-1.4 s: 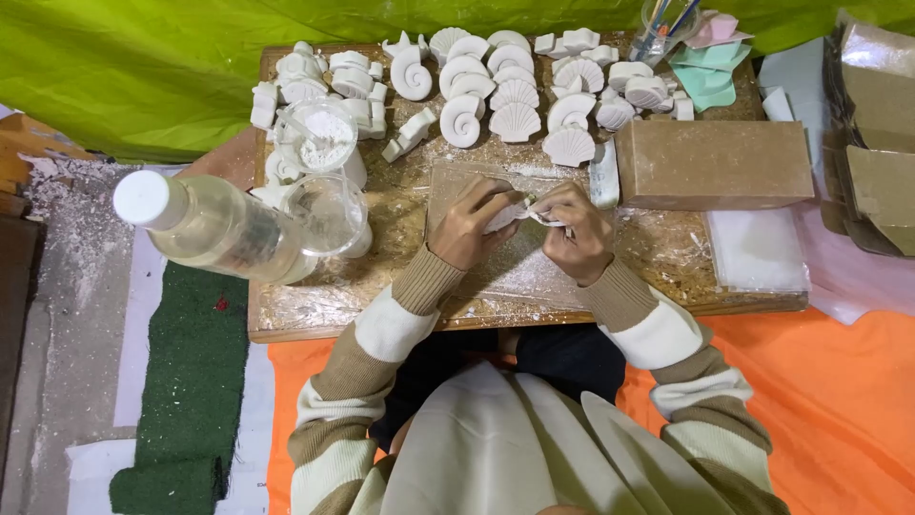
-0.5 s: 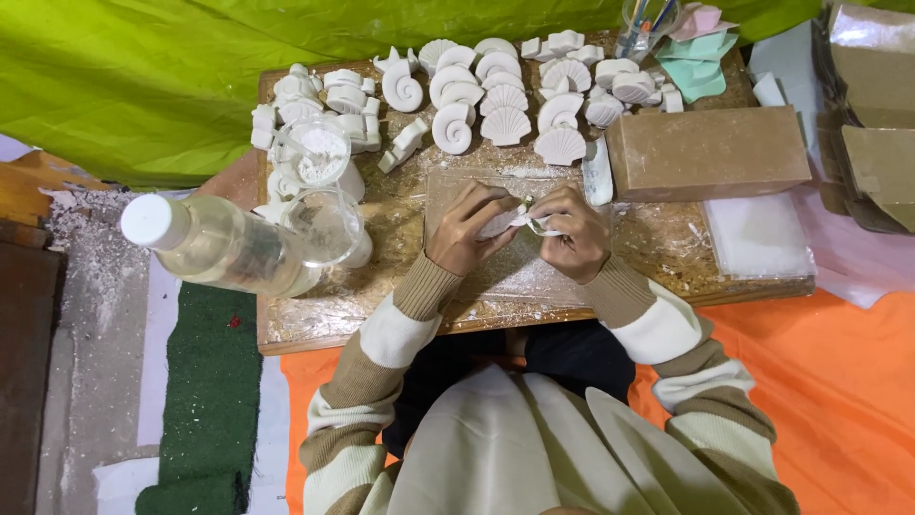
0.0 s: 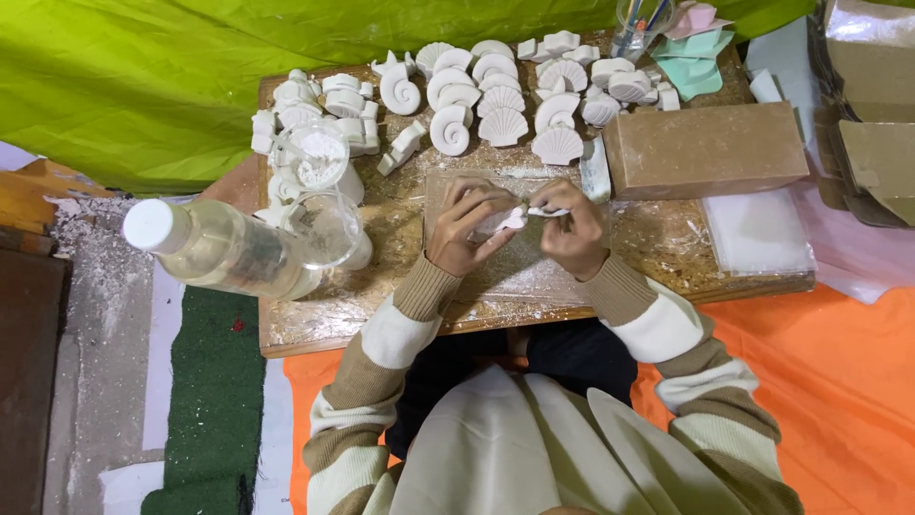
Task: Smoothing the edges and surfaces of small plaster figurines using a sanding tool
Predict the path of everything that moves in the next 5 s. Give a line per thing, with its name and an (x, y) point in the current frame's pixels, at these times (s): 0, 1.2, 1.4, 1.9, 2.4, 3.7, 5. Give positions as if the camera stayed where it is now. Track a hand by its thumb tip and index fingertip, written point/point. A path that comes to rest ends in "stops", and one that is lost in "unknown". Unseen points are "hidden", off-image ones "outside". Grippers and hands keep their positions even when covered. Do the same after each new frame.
small white plaster figurine: (502, 220) (502, 216) (501, 213) (501, 215) (502, 213) (467, 192) (484, 205)
folded piece of sandpaper: (546, 212) (525, 224) (528, 224) (532, 219) (534, 219) (505, 249) (497, 244)
left hand: (519, 221)/(518, 202) (510, 216)/(514, 200) (508, 213)/(513, 199) (510, 214)/(512, 201) (511, 212)/(513, 199) (483, 188)/(466, 170) (506, 207)/(486, 176)
right hand: (549, 196)/(544, 211) (535, 216)/(526, 226) (534, 219)/(529, 226) (540, 211)/(532, 222) (543, 207)/(533, 221) (513, 215)/(512, 202) (509, 201)/(510, 193)

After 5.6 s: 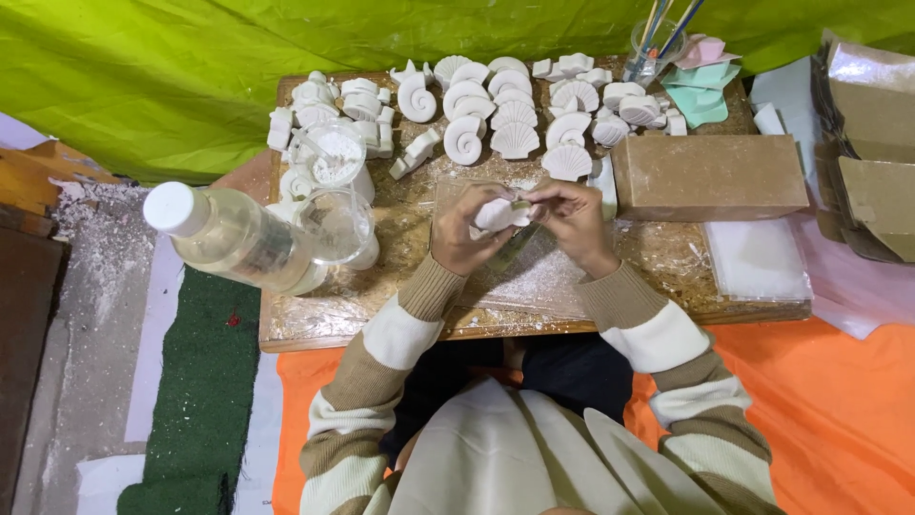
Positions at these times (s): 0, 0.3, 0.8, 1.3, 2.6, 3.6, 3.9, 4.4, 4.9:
small white plaster figurine: (499, 213) (477, 195) (486, 206) (501, 221) (504, 219) (512, 224) (514, 226) stops
folded piece of sandpaper: (509, 249) (509, 249) (523, 204) (550, 208) (556, 191) (559, 223) (559, 222) (559, 233) (561, 235)
left hand: (515, 218)/(499, 191) (496, 194)/(473, 172) (499, 205)/(491, 188) (518, 221)/(512, 202) (527, 226)/(506, 198) (522, 228)/(513, 207) (527, 233)/(517, 210) (526, 236)/(521, 216) (528, 238)/(523, 217)
right hand: (526, 202)/(525, 199) (528, 223)/(526, 215) (538, 215)/(532, 223) (552, 208)/(556, 208) (561, 197)/(573, 177) (538, 217)/(552, 223) (540, 217)/(555, 224) (540, 215)/(548, 229) (543, 220)/(552, 233)

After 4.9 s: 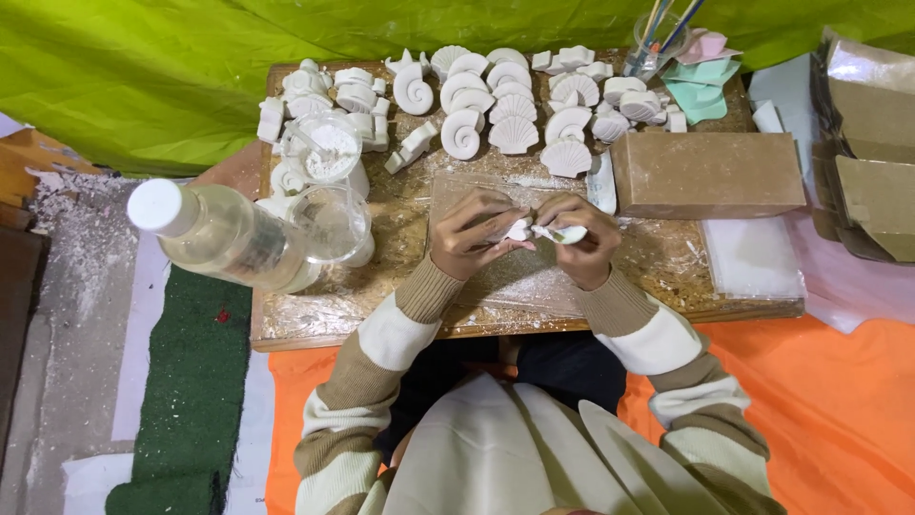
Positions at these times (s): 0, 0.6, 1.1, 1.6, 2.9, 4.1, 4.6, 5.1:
small white plaster figurine: (513, 229) (513, 226) (515, 225) (492, 216) (491, 214) (499, 213) stops
folded piece of sandpaper: (559, 233) (552, 236) (549, 240) (533, 215) (524, 235) stops
left hand: (525, 235)/(521, 214) (520, 227)/(517, 214) (519, 225)/(518, 215) (504, 213)/(499, 192) (514, 214)/(495, 182) (515, 213)/(506, 192) (518, 226)/(502, 194) (506, 219)/(497, 201)
right hand: (541, 217)/(549, 231) (542, 234)/(542, 228) (535, 233)/(535, 231) (518, 238)/(527, 203) (576, 179)/(567, 198) (510, 220)/(515, 202) (541, 206)/(538, 193) (522, 223)/(527, 211)

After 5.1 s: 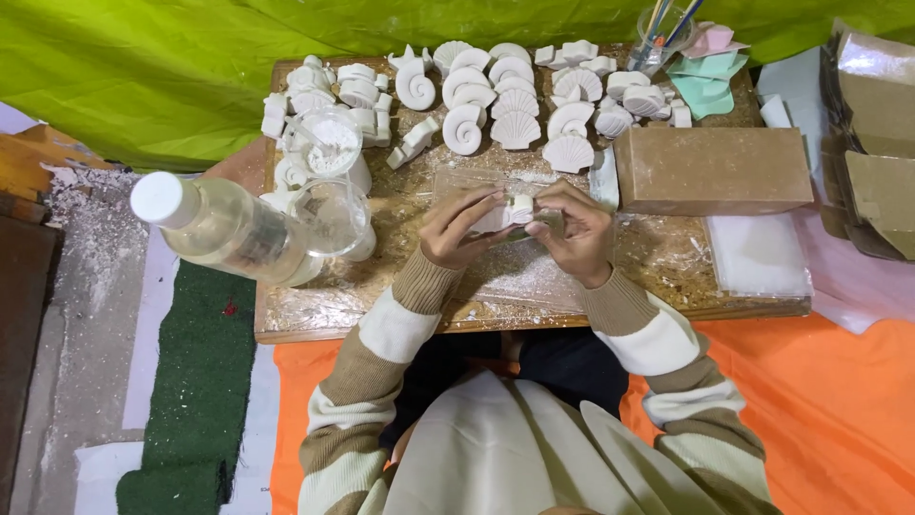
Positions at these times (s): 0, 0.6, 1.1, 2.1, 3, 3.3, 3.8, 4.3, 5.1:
small white plaster figurine: (508, 212) (472, 188) (481, 195) (496, 204) (504, 224) stops
folded piece of sandpaper: (520, 235) (520, 235) (549, 190) (563, 186) (559, 220) (554, 222) (553, 222) (552, 229) (558, 227)
left hand: (510, 217)/(500, 199) (490, 186)/(472, 164) (504, 200)/(484, 172) (517, 211)/(505, 184) (525, 228)/(516, 203) (523, 231)/(515, 205) (524, 238)/(516, 211) stops
right hand: (525, 221)/(531, 209) (500, 246)/(506, 237) (555, 194)/(566, 182) (542, 207)/(560, 183) (546, 212)/(564, 228) (546, 216)/(559, 228) stops

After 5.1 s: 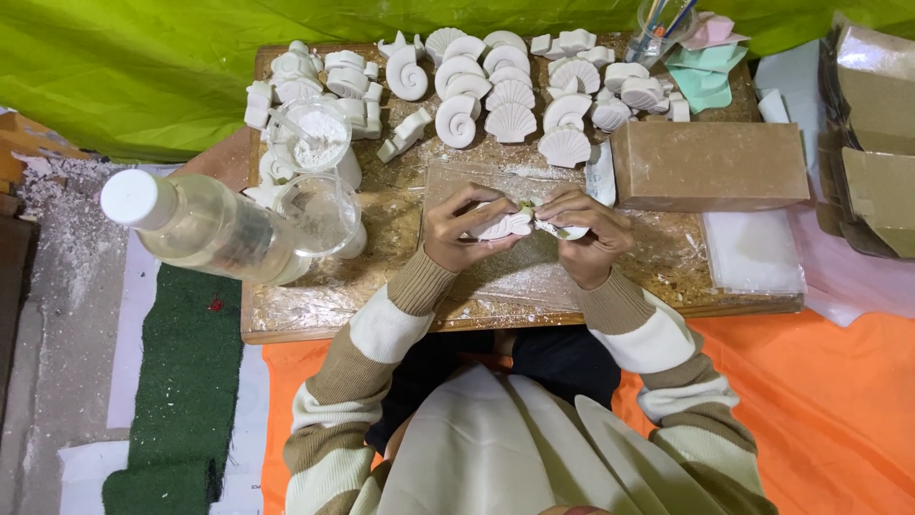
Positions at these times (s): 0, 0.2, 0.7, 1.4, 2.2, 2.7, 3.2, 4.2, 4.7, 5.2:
small white plaster figurine: (502, 225) (503, 226) (505, 226) (506, 224) (508, 226) (507, 229) (505, 232) (496, 232) (490, 245) (499, 262)
folded piece of sandpaper: (562, 229) (562, 226) (561, 229) (549, 229) (553, 234) (550, 232) (550, 235) (581, 216) (546, 256) (541, 256)
left hand: (517, 234)/(512, 210) (518, 236)/(513, 212) (518, 231)/(514, 210) (518, 229)/(515, 211) (521, 229)/(518, 211) (518, 231)/(517, 214) (519, 236)/(517, 217) (500, 240)/(510, 210) (483, 242)/(496, 222) (512, 266)/(514, 234)
right hand: (545, 215)/(551, 227) (543, 207)/(551, 226) (543, 212)/(549, 225) (534, 232)/(542, 230) (545, 251)/(547, 235) (541, 245)/(543, 232) (537, 247)/(540, 236) (578, 217)/(601, 211) (531, 261)/(546, 249) (531, 262)/(547, 250)

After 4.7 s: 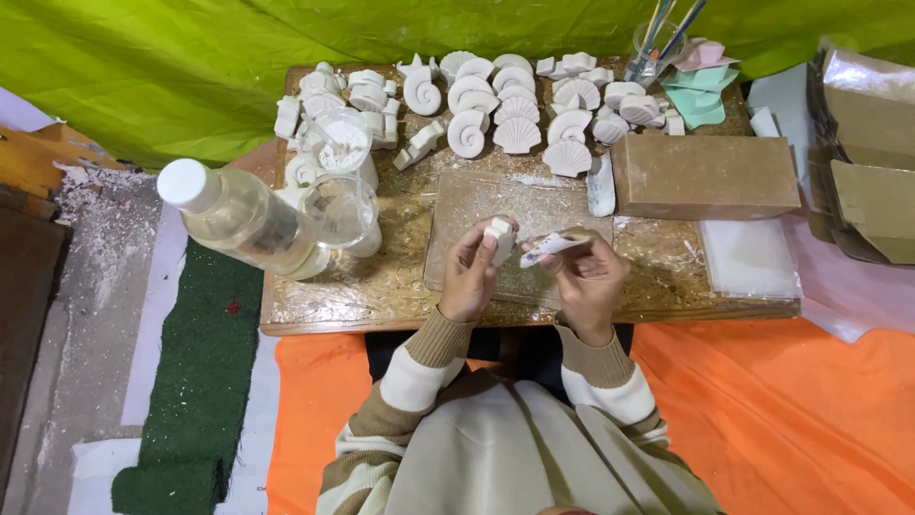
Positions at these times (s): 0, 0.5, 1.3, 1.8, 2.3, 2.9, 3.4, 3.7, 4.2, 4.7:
small white plaster figurine: (499, 240) (508, 254) (517, 259) (526, 268) (524, 271) (522, 250) (517, 250) stops
folded piece of sandpaper: (553, 248) (548, 249) (566, 266) (571, 279) (574, 278) (566, 259) (559, 265) (558, 267) (553, 260) (551, 258)
left hand: (493, 236)/(506, 219) (520, 259)/(522, 228) (528, 271)/(531, 247) (528, 277)/(534, 259) (529, 279)/(531, 261) (532, 253)/(526, 219) (528, 252)/(521, 216) (529, 252)/(513, 215) stops
right hand: (538, 253)/(553, 241) (538, 255)/(554, 242) (549, 253)/(564, 268) (554, 267)/(566, 277) (554, 263)/(569, 274) (555, 248)/(561, 257) (549, 278)/(550, 258) (548, 280)/(551, 262) (543, 268)/(547, 253) (544, 262)/(545, 251)

